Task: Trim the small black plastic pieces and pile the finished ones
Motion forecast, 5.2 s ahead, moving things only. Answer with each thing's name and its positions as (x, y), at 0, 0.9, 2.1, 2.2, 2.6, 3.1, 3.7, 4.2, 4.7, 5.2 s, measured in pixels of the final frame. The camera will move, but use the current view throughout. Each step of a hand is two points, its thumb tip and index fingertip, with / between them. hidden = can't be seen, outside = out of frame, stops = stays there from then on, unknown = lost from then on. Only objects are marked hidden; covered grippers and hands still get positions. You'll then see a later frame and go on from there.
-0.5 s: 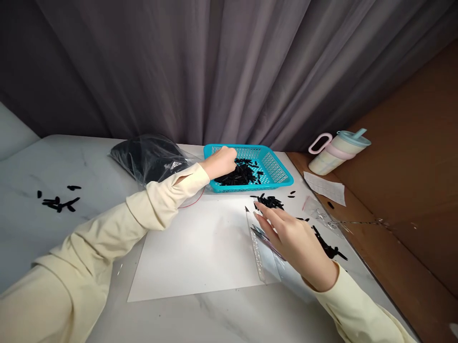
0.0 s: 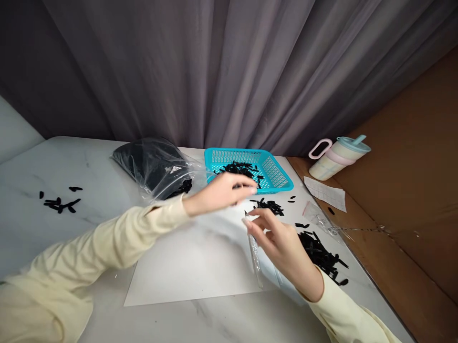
handful of small black plastic pieces: (237, 186) (206, 243) (206, 241) (207, 246) (205, 250) (204, 250) stops
single small black plastic piece: hidden (228, 252) (234, 240) (233, 244) (226, 247) (224, 243) stops
left hand: (253, 188)/(256, 188) (224, 246)/(217, 257) (227, 251)/(213, 257) (227, 260)/(213, 263) (226, 251)/(214, 270) (223, 236)/(214, 257) (223, 236)/(212, 260) (223, 237)/(215, 259) (224, 238)/(217, 256) (222, 236)/(216, 254)
right hand: (246, 223)/(246, 218) (228, 253)/(226, 261) (229, 242)/(232, 243) (228, 245)/(237, 248) (226, 249)/(225, 245) (230, 246)/(223, 239) (233, 247)/(223, 244) (233, 250)/(225, 244) (237, 249)/(227, 244) (233, 246)/(228, 245)

